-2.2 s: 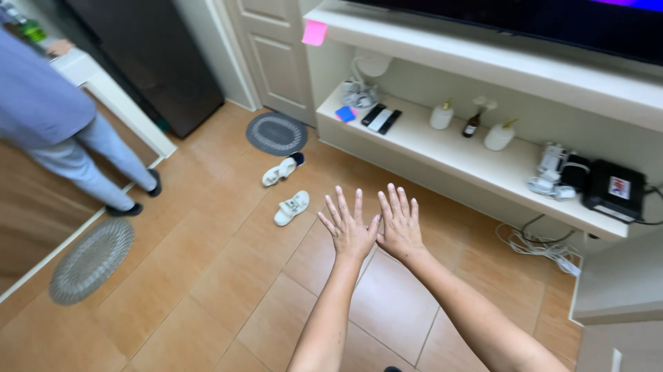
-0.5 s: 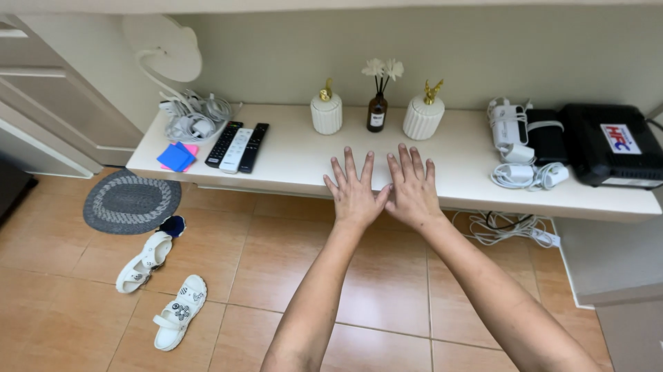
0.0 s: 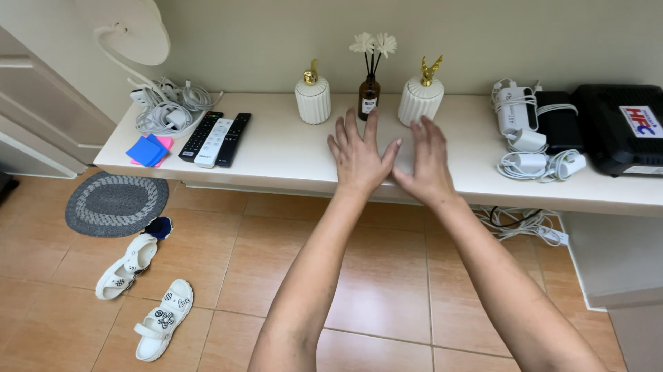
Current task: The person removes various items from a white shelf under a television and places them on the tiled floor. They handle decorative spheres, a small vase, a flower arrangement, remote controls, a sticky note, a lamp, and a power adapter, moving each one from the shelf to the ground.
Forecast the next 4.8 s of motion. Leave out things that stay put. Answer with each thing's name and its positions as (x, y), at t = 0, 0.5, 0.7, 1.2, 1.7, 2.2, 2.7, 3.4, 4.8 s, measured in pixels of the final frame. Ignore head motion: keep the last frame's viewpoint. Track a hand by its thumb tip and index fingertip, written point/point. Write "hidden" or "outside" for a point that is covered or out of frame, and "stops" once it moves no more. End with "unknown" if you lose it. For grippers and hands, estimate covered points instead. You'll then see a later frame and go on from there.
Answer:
white ribbed jar with gold antler lid: (421, 99) (421, 99) (418, 85) (416, 89) (427, 106) (414, 187) (292, 325) outside outside
left hand: (398, 143)/(372, 109) (395, 116)/(386, 88) (398, 116)/(400, 79) (430, 100)/(391, 61) (435, 86)/(425, 90) (416, 170)/(405, 166) (290, 283)/(279, 273) outside outside
right hand: (391, 164)/(416, 120) (400, 115)/(438, 74) (401, 107)/(445, 66) (401, 103)/(435, 77) (406, 121)/(439, 95) (390, 204)/(420, 171) (291, 307)/(304, 250) outside outside

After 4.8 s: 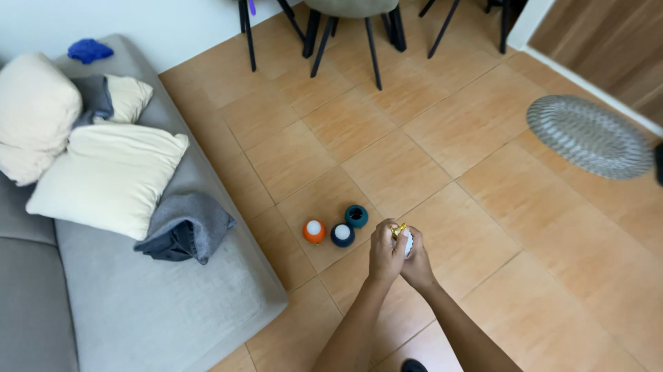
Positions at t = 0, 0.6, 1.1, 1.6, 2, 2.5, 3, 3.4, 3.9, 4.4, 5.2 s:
white ribbed jar with gold antler lid: (403, 241) (370, 231) (369, 229) (369, 226) (345, 236) (345, 236) (345, 236) (345, 236) (345, 236) hidden hidden
left hand: (405, 232)/(397, 226) (377, 227)/(371, 224) (374, 225)/(369, 222) (374, 223)/(368, 216) (367, 237)/(357, 226) (394, 246)/(378, 226) (426, 243)/(402, 207) (435, 298)/(422, 241) outside outside unknown
right hand: (387, 252)/(406, 227) (366, 236)/(376, 223) (367, 231)/(375, 221) (370, 228)/(377, 216) (369, 238)/(383, 218) (385, 252)/(397, 230) (410, 248)/(435, 218) (413, 291)/(461, 267) outside outside unknown

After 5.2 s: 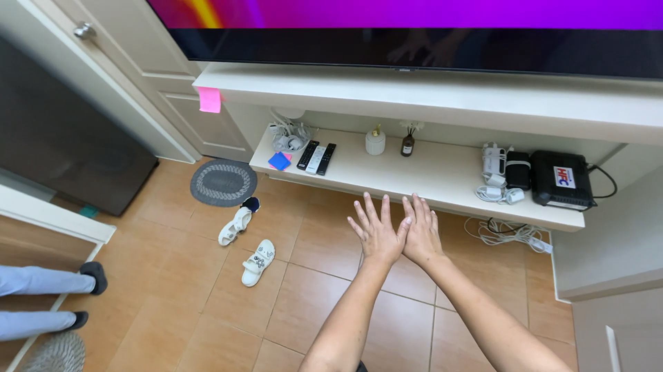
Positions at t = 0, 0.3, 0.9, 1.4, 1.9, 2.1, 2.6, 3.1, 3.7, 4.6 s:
white ribbed jar with small gold figurine lid: (375, 142) (375, 142) (375, 142) (375, 142) (375, 142) (375, 142) (375, 142) (375, 142) (375, 142) (357, 149)
brown diffuser bottle with white flowers: (407, 145) (407, 145) (407, 145) (385, 142) (376, 137) (372, 139) (360, 141) (356, 144) (349, 138) (346, 141)
left hand: (410, 219)/(384, 196) (405, 205)/(383, 181) (392, 180)/(380, 161) (389, 144)/(378, 132) (380, 137)/(370, 125) (376, 137)/(368, 124) (367, 137)/(357, 127) (359, 136)/(351, 132) (353, 131)/(346, 128) (351, 133)/(343, 131)
right hand: (396, 226)/(407, 198) (392, 211)/(404, 185) (382, 181)/(400, 160) (391, 138)/(399, 125) (378, 132)/(378, 124) (373, 138)/(375, 128) (358, 141)/(367, 131) (364, 147)/(367, 126) (349, 119)/(354, 99) (351, 127)/(357, 122)

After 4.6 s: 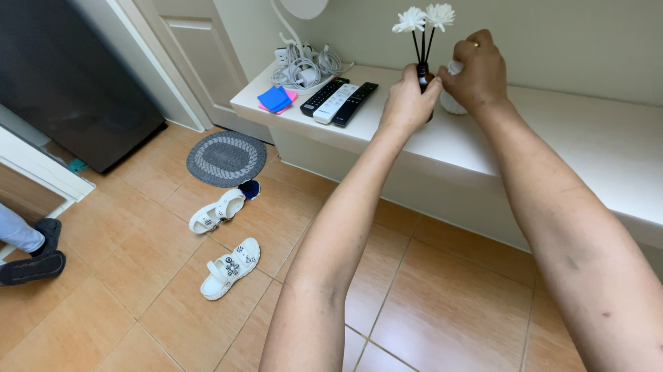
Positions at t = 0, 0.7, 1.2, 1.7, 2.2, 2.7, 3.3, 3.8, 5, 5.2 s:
white ribbed jar with small gold figurine lid: (457, 87) (442, 59) hidden outside outside outside outside outside outside outside
brown diffuser bottle with white flowers: (424, 86) (391, 137) (211, 281) outside outside outside outside outside outside outside
left hand: (440, 77)/(422, 75) (414, 136)/(384, 122) (279, 242)/(245, 225) outside outside outside outside outside outside outside
right hand: (442, 70)/(457, 59) (409, 135)/(426, 121) (273, 225)/(288, 211) outside outside outside outside outside outside outside

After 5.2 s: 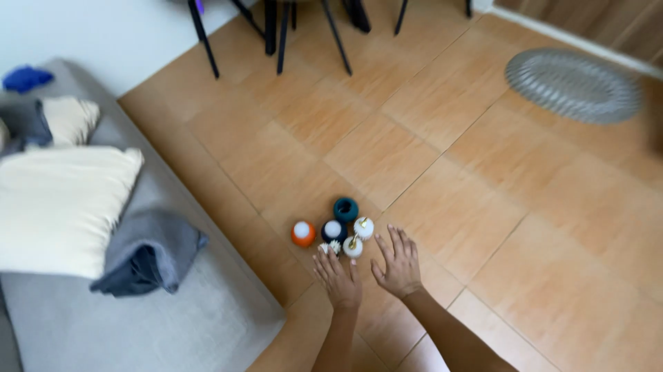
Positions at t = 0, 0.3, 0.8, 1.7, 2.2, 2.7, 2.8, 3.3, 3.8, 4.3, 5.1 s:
left hand: (353, 261)/(328, 247) (406, 254)/(374, 220) (592, 340)/(564, 257) unknown
right hand: (372, 261)/(378, 233) (417, 281)/(436, 241) outside/(645, 348) unknown

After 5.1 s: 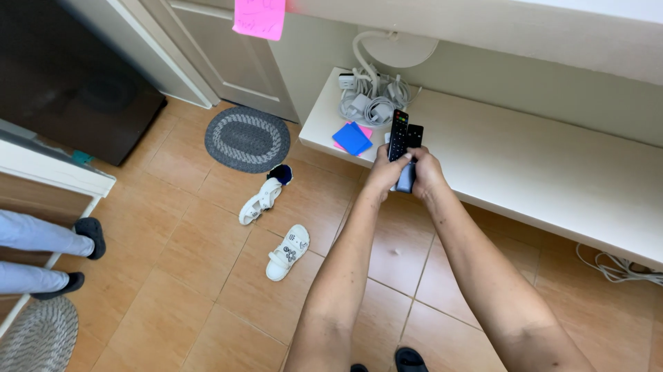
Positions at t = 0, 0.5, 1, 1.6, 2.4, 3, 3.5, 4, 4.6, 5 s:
bunch of black and white remote controls: (403, 150) (360, 159) (336, 152) (326, 158) (245, 265) outside outside outside outside outside
blue and pink sticky note pads: (352, 138) (352, 138) (350, 125) (359, 130) (279, 233) outside outside outside outside outside
left hand: (410, 155)/(395, 145) (379, 173)/(361, 152) (356, 162)/(337, 149) (346, 166)/(326, 155) (279, 256)/(250, 245) outside outside outside outside outside
right hand: (412, 148)/(407, 146) (383, 138)/(362, 149) (350, 133)/(367, 119) (358, 132)/(376, 119) (278, 231)/(281, 220) outside outside outside outside outside

